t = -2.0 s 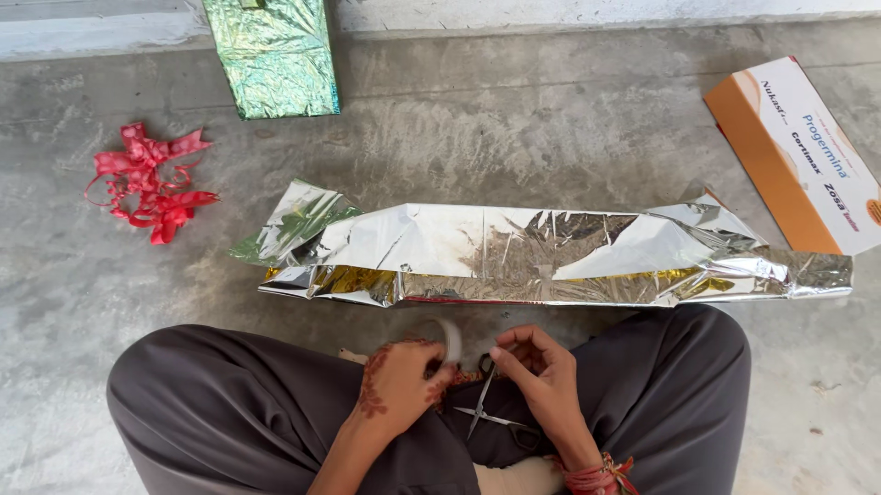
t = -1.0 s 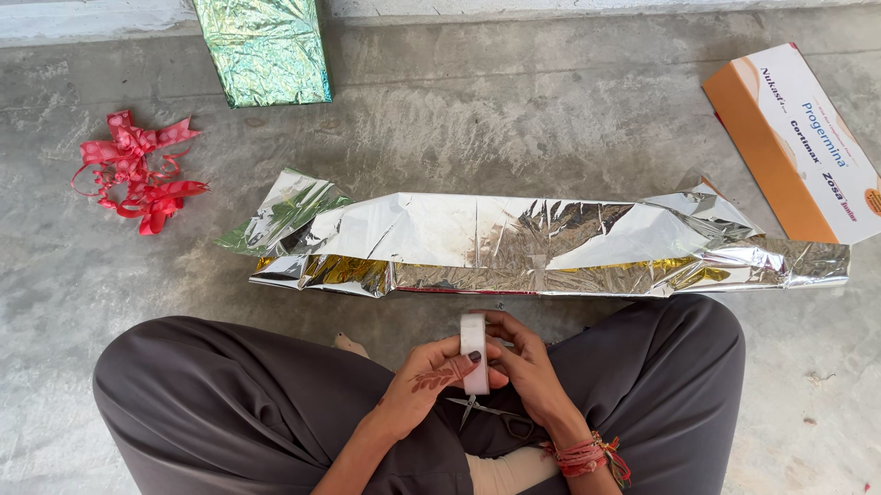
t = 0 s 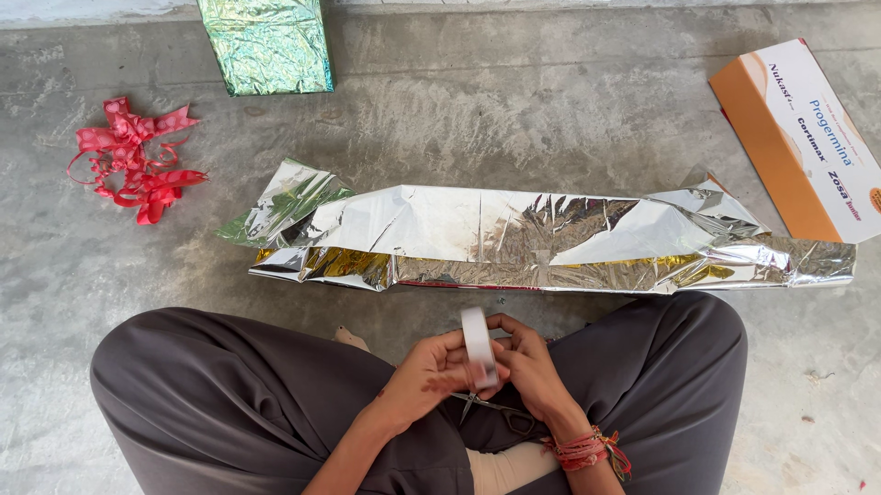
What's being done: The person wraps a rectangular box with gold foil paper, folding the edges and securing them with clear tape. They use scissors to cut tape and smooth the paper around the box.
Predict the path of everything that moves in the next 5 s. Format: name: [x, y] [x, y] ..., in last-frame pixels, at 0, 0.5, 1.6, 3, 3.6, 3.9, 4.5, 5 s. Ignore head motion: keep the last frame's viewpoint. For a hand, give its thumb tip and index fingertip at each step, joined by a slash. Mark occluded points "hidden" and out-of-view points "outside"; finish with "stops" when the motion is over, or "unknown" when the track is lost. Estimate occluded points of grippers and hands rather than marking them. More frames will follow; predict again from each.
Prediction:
clear tape roll: [479, 348] [473, 354] [473, 347] [450, 347] [452, 353] [452, 353] stops
left hand: [485, 362]/[500, 349] [471, 342]/[492, 344] [475, 350]/[487, 359] [460, 351]/[458, 364] [458, 343]/[464, 362] [459, 343]/[468, 353] [456, 350]/[469, 348] [473, 361]/[471, 341]

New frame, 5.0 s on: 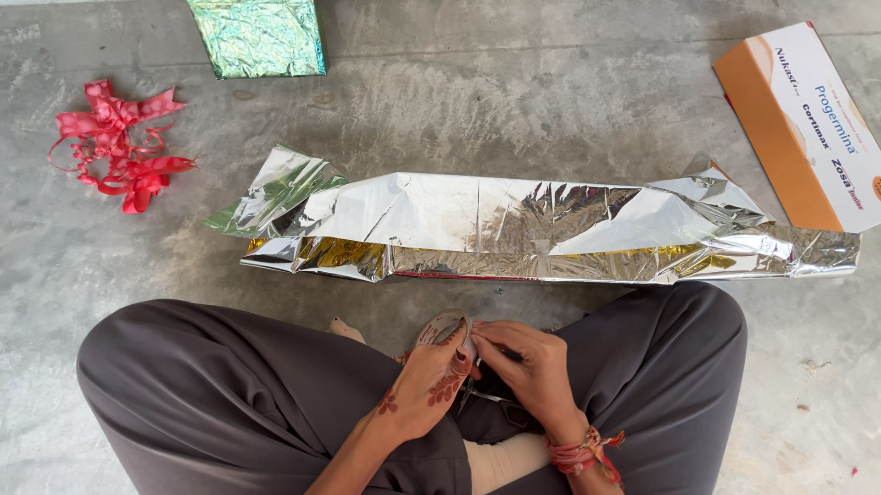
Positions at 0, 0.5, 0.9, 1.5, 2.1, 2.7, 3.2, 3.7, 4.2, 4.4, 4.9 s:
clear tape roll: [449, 340] [452, 345] [452, 342] [460, 340] [463, 337] [461, 343] [453, 349] [451, 346] [446, 349] [448, 352] [454, 357]
black-handled scissors: [480, 395] [480, 395] [480, 395] [480, 395] [480, 395] [480, 395] [476, 387] [484, 386] [518, 349] [505, 343] [493, 342]
left hand: [473, 355]/[471, 334] [464, 363]/[468, 355] [459, 362]/[468, 327] [475, 357]/[474, 320] [461, 369]/[463, 359] [486, 357]/[486, 341] [460, 328]/[451, 318] [452, 323]/[451, 314] [447, 332]/[449, 324] [451, 330]/[459, 322] [461, 332]/[466, 323]
right hand: [481, 343]/[479, 330] [484, 337]/[480, 330] [482, 338]/[478, 326] [488, 330]/[490, 325] [505, 322]/[498, 323] [500, 348]/[498, 339] [514, 407]/[497, 374] [531, 407]/[519, 365] [553, 396]/[557, 333] [532, 389]/[544, 328] [524, 372]/[536, 326]

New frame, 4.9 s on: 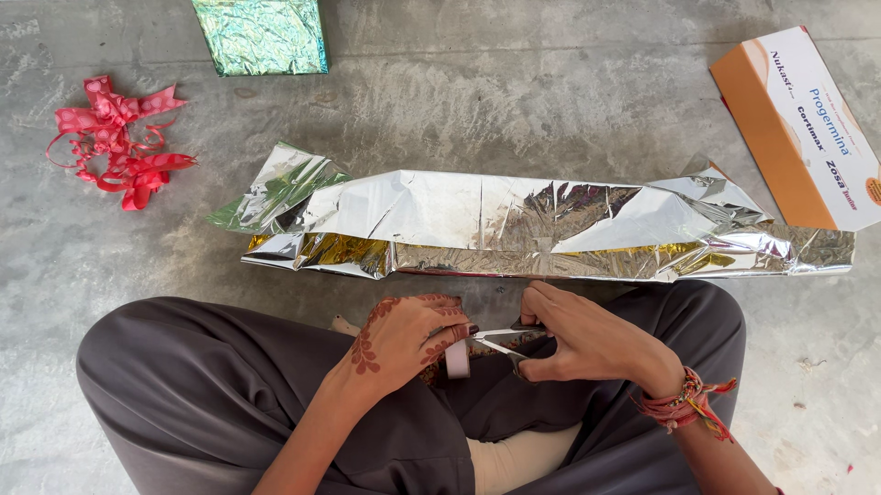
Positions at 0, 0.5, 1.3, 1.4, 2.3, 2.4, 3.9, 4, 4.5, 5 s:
clear tape roll: [457, 355] [460, 381] [456, 399] [451, 398] [457, 357] [461, 359] [451, 301] [461, 298] [515, 278] [507, 232]
black-handled scissors: [496, 340] [494, 352] [502, 358] [502, 357] [506, 340] [501, 334] [555, 276] [556, 283] [478, 347] [474, 347]
left hand: [465, 329]/[469, 321] [464, 338]/[470, 330] [458, 339]/[466, 327] [456, 337]/[466, 324] [446, 322]/[458, 300] [450, 321]/[463, 301] [432, 245]/[435, 238] [428, 241]/[429, 239] [433, 255]/[446, 258] [437, 256]/[451, 271]
right hand: [526, 370]/[539, 324] [527, 384]/[539, 341] [522, 385]/[546, 358] [523, 384]/[546, 357] [532, 372]/[550, 338] [525, 365]/[545, 333] [576, 310]/[557, 284] [582, 319]/[549, 308] [493, 380]/[475, 388] [480, 367]/[471, 381]

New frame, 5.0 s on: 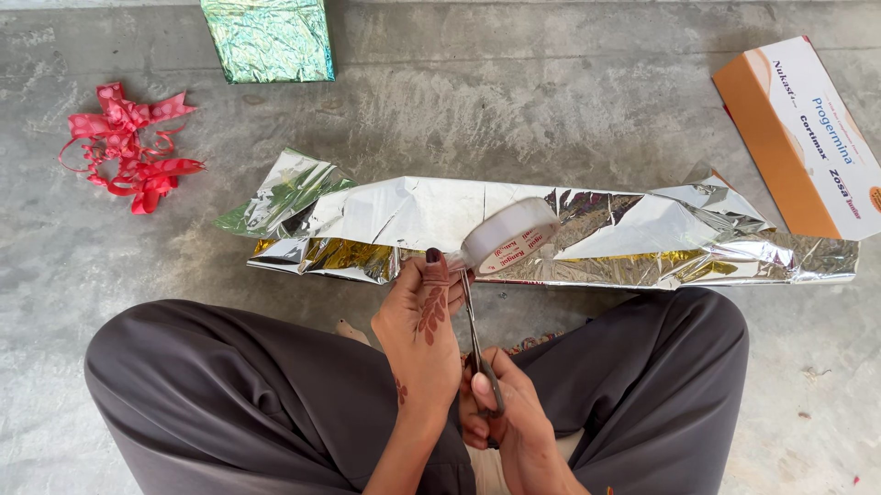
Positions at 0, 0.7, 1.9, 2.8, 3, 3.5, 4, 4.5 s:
clear tape roll: [511, 237] [526, 266] [474, 319] stops
black-handled scissors: [476, 351] [479, 347] [486, 374] [465, 362] stops
piece of clear tape: hidden [458, 270] [444, 315] [505, 304] [491, 268] [431, 240] [424, 248] hidden
left hand: [440, 260]/[454, 274] [440, 270]/[454, 292] [429, 292]/[443, 293] [415, 276]/[409, 236] [436, 288]/[439, 221] [424, 277]/[420, 239] [420, 274]/[417, 235] [425, 278]/[425, 232]
right hand: [482, 370]/[473, 384] [483, 361]/[477, 380] [494, 396]/[491, 384] [526, 312]/[523, 301] [505, 276]/[510, 262] [444, 244]/[437, 231] [447, 262]/[432, 236] [438, 290]/[462, 232]

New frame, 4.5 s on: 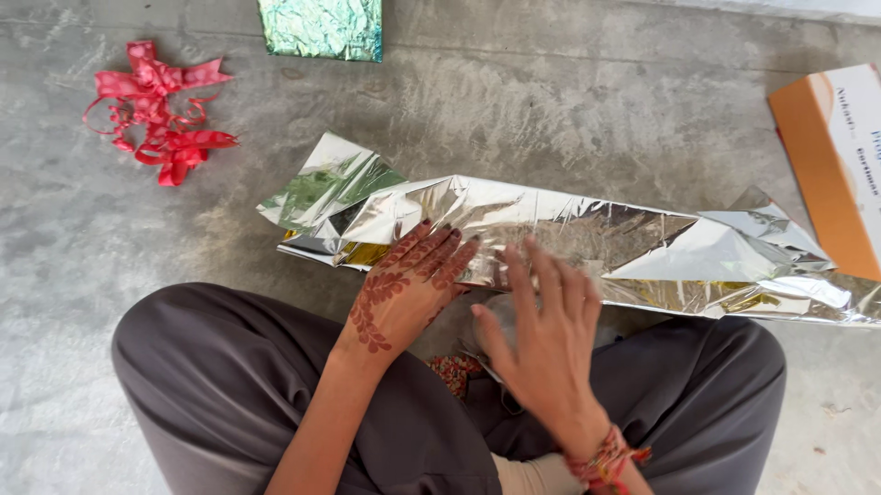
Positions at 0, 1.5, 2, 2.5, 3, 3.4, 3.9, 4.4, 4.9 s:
clear tape roll: [496, 325] [499, 334] [509, 336] [494, 352] [491, 354] [497, 359] [499, 359] [499, 354] [482, 334]
silver and gold foil wrapping paper: [573, 247] [592, 260] stops
left hand: [463, 288]/[467, 242] [480, 341]/[477, 326] [522, 376]/[516, 359] [494, 345]/[501, 343] [500, 353]/[498, 350] [497, 348]/[496, 350] [496, 345]/[496, 348] [488, 333]/[489, 337] [512, 369]/[495, 364]
right hand: [482, 305]/[512, 249] [532, 368]/[531, 352] [535, 371]/[526, 343] [523, 366]/[526, 349] [522, 362]/[525, 355] [523, 365]/[528, 362] [523, 360]/[530, 354] [528, 375]/[534, 376] [590, 372]/[593, 368]

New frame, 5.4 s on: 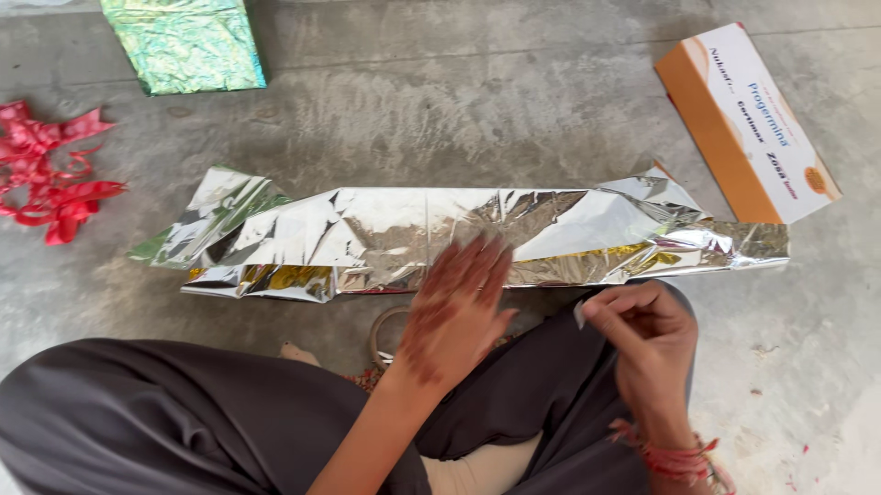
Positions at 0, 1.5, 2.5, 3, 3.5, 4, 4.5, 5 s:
silver and gold foil wrapping paper: [465, 237] [522, 231] [515, 239] [514, 241] [503, 239] [507, 242] [491, 237] [491, 237]
piece of clear tape: [581, 315] [601, 247] [598, 241] [602, 244] hidden hidden hidden hidden
left hand: [508, 312]/[505, 252] [596, 234]/[625, 126] [600, 235]/[609, 133] [599, 241]/[620, 132] [585, 225]/[601, 139] [627, 223]/[609, 125] [530, 237]/[508, 163] [229, 227]/[197, 163]
right hand: [595, 310]/[616, 312] [612, 248]/[615, 237] [595, 244]/[622, 222] [598, 259]/[607, 239] [580, 280]/[592, 215] [575, 280]/[603, 220] [596, 273]/[624, 246] [557, 288]/[575, 261]

